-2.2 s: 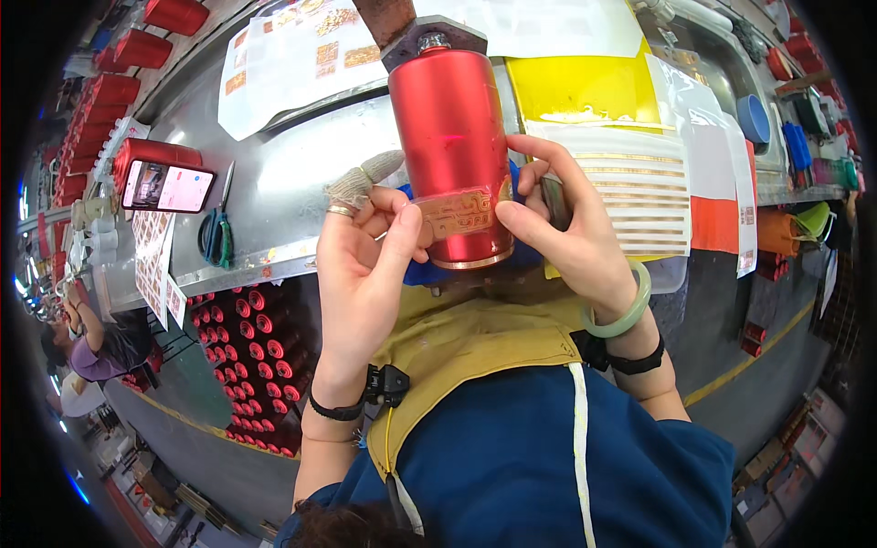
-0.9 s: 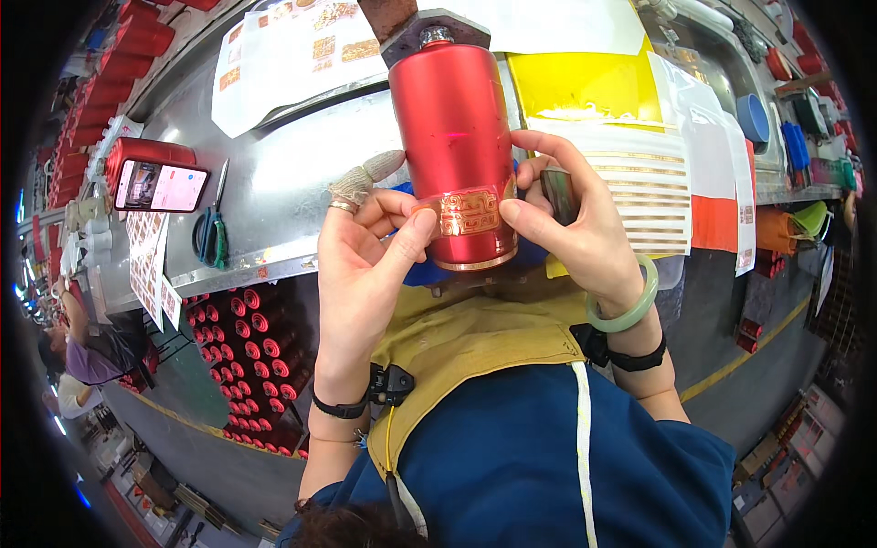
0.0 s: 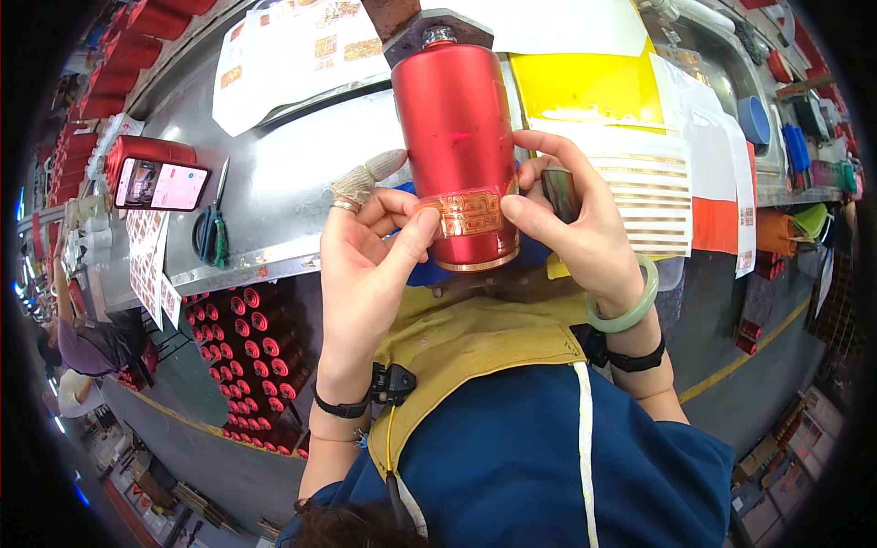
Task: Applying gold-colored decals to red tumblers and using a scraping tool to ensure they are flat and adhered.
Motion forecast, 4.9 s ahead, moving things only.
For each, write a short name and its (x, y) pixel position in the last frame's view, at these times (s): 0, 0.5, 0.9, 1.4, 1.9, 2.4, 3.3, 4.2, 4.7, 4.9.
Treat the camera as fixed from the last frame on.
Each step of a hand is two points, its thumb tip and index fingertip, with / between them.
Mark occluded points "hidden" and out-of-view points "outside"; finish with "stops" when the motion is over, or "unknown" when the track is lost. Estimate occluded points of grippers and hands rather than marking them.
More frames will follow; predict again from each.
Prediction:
dark green scraper: (559, 195) (556, 196) (557, 194) (553, 188) (511, 173) (453, 239) (452, 265) (452, 283) (576, 149) (565, 171)
rectangular gold decal: (467, 214) (469, 213) (468, 213) (474, 210) (467, 208) (479, 199) (483, 203) (441, 205) (435, 206) (433, 204)
left hand: (429, 213)/(402, 156) (430, 212)/(402, 154) (422, 209)/(393, 153) (477, 257)/(437, 182) (462, 250)/(423, 181) (470, 247)/(430, 181) (479, 238)/(431, 185) (461, 244)/(410, 168) (444, 234)/(401, 148) (455, 229)/(405, 144)
right hand: (503, 207)/(512, 142) (490, 211)/(513, 143) (493, 213)/(514, 141) (499, 209)/(522, 133) (529, 227)/(503, 210) (507, 240)/(475, 220) (491, 270)/(465, 241) (500, 285)/(473, 286) (581, 143)/(591, 113) (576, 157)/(582, 123)

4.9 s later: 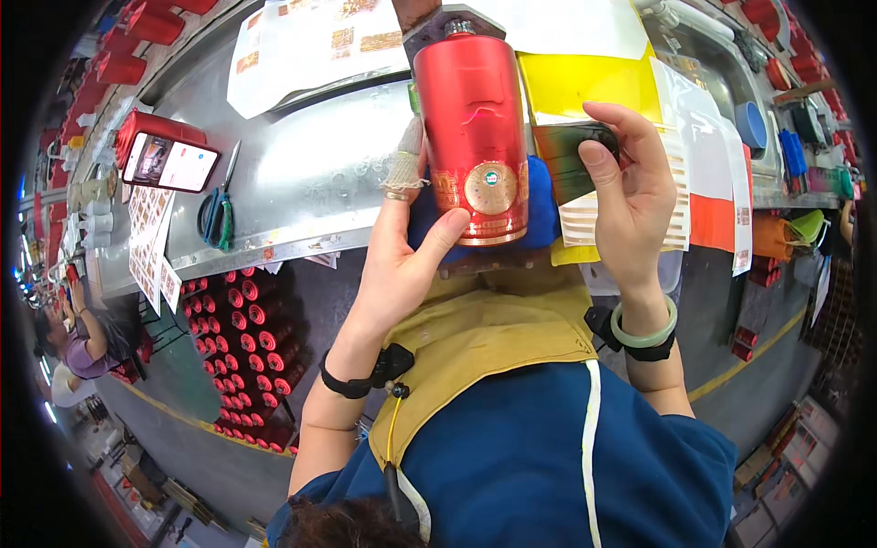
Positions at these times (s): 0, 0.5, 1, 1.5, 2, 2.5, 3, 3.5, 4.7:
dark green scraper: (571, 156) (563, 182) (567, 202) (573, 192) (568, 193) (563, 216) (562, 224) (559, 224) (552, 233)
left hand: (465, 211)/(419, 129) (462, 211)/(420, 132) (481, 250)/(469, 216) (449, 191)/(393, 127) (483, 241)/(451, 174) (460, 233)/(462, 213) (501, 250)/(495, 201) (467, 211)/(423, 128) (482, 205)/(424, 113)
right hand: (582, 143)/(587, 113) (578, 161)/(564, 136) (572, 170)/(553, 156) (537, 179)/(535, 153) (529, 180)/(532, 149) (518, 230)/(525, 160) (556, 205)/(552, 165) (513, 235)/(527, 202) (516, 226)/(546, 207)

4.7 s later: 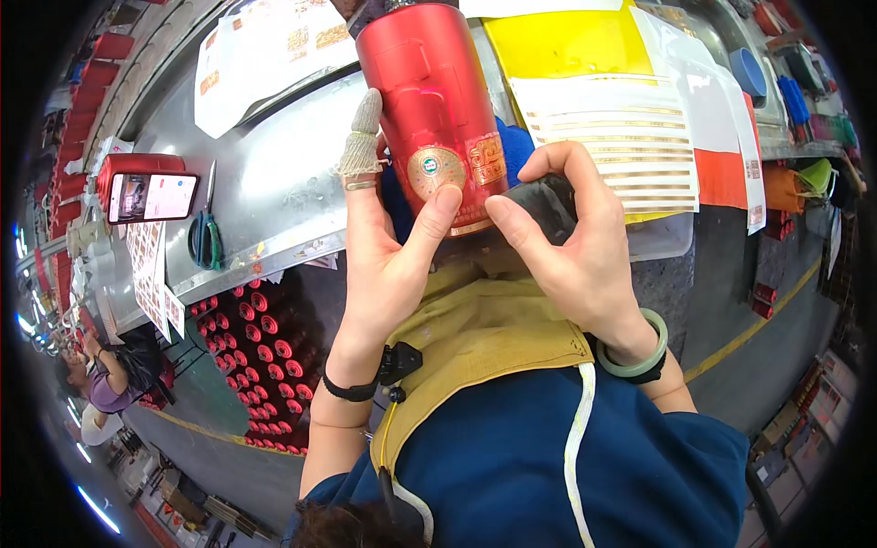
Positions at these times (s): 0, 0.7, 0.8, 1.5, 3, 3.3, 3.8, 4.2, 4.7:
dark green scraper: (540, 210) (556, 202) (556, 200) (539, 171) (560, 52) (541, 60) (473, 46) (559, 34) (559, 62)
left hand: (455, 189)/(378, 99) (491, 224)/(430, 139) (493, 232)/(453, 160) (452, 233)/(446, 211) (468, 213)/(443, 143) (482, 206)/(459, 140) (471, 214)/(392, 131) (476, 219)/(451, 149) (469, 212)/(458, 170)
right hand: (497, 208)/(530, 182) (539, 176)/(549, 175) (543, 173)/(551, 174) (556, 179)/(548, 143) (562, 67)/(573, 25) (546, 78)/(542, 45) (504, 51)/(489, 32) (563, 48)/(563, 16) (564, 74)/(573, 42)

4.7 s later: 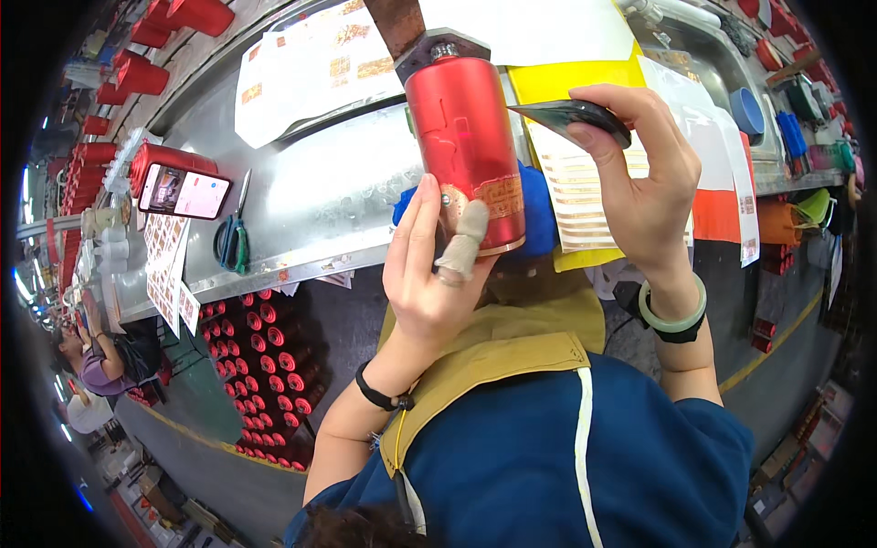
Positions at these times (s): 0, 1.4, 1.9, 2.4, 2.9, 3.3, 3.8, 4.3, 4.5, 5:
dark green scraper: (573, 118) (491, 141) (460, 274) (560, 203) (542, 164) (597, 151) (616, 149) (610, 157) (597, 161) (498, 144)
left hand: (487, 240)/(484, 202) (476, 243)/(425, 189) (464, 244)/(427, 185) (497, 255)/(456, 181) (495, 241)/(490, 180) (507, 320)/(493, 251) (676, 544)/(754, 523) outside outside/(715, 544) (356, 302)/(336, 163)
right hand: (576, 127)/(585, 101) (500, 168)/(493, 153) (509, 243)/(491, 240) (561, 213)/(564, 193) (553, 178)/(554, 160) (600, 160)/(602, 138) (640, 159)/(638, 129) (630, 166)/(632, 140) (613, 169)/(614, 145) (520, 167)/(490, 147)

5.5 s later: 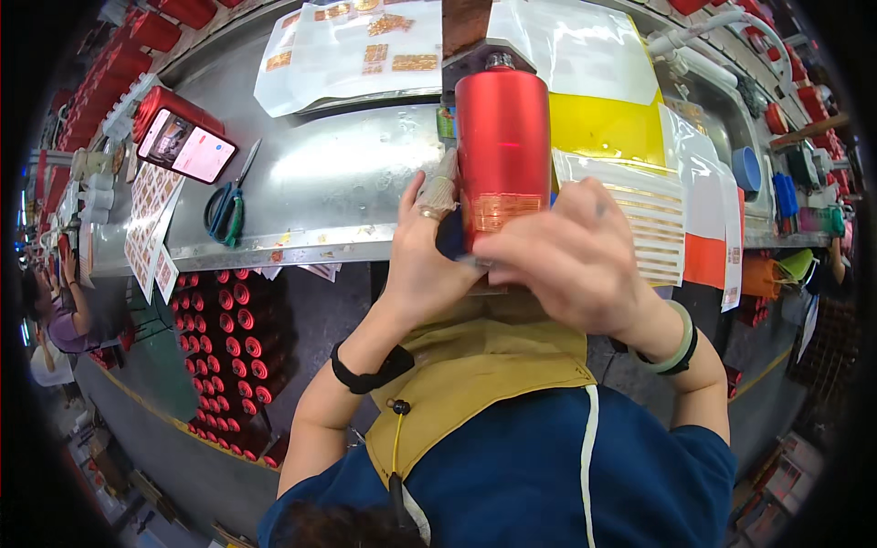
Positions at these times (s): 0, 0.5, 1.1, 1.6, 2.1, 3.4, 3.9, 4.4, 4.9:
dark green scraper: (473, 262) (519, 168) (532, 159) (495, 216) (511, 176) (604, 242) (595, 237) (608, 240) (602, 231)
rectangular gold decal: hidden (467, 211) (484, 209) (498, 213) (514, 218) (459, 205) hidden hidden hidden
left hand: (500, 256)/(454, 151) (504, 249)/(446, 144) (500, 245)/(433, 153) (491, 251)/(449, 166) (506, 250)/(427, 159) (480, 251)/(475, 231) (465, 245)/(505, 243) (494, 241)/(482, 194) (509, 246)/(495, 189)
right hand: (522, 247)/(504, 232) (549, 202)/(537, 188) (553, 189)/(543, 171) (530, 236)/(515, 217) (541, 206)/(529, 191) (619, 229)/(638, 193) (615, 223)/(619, 194) (629, 229)/(633, 202) (633, 218)/(628, 192)

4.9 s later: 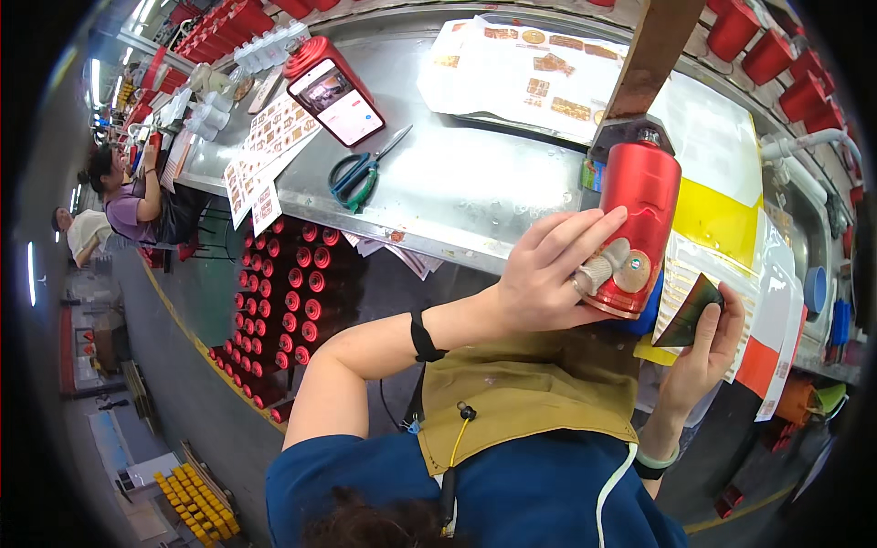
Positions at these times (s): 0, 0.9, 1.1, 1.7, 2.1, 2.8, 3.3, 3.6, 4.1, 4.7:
dark green scraper: (688, 312) (622, 292) (666, 242) (644, 261) (662, 250) (645, 278) (605, 302) (644, 273) (581, 356) (727, 326)
rectangular gold decal: hidden hidden hidden hidden hidden (590, 256) (618, 261) (594, 254) (583, 254) (587, 258)
left hand: (614, 301)/(624, 249) (610, 306)/(604, 208) (599, 305)/(597, 210) (581, 296)/(582, 201) (584, 296)/(591, 202) (585, 300)/(583, 216) (595, 296)/(585, 205) (587, 303)/(585, 217) (584, 299)/(584, 211) (590, 299)/(596, 216)
right hand: (716, 309)/(718, 285) (652, 303)/(648, 290) (671, 267)/(670, 251) (660, 277)/(657, 264) (659, 282)/(656, 268) (655, 318)/(653, 300) (636, 303)/(636, 292) (665, 294)/(663, 284) (622, 362)/(610, 353) (691, 319)/(719, 284)

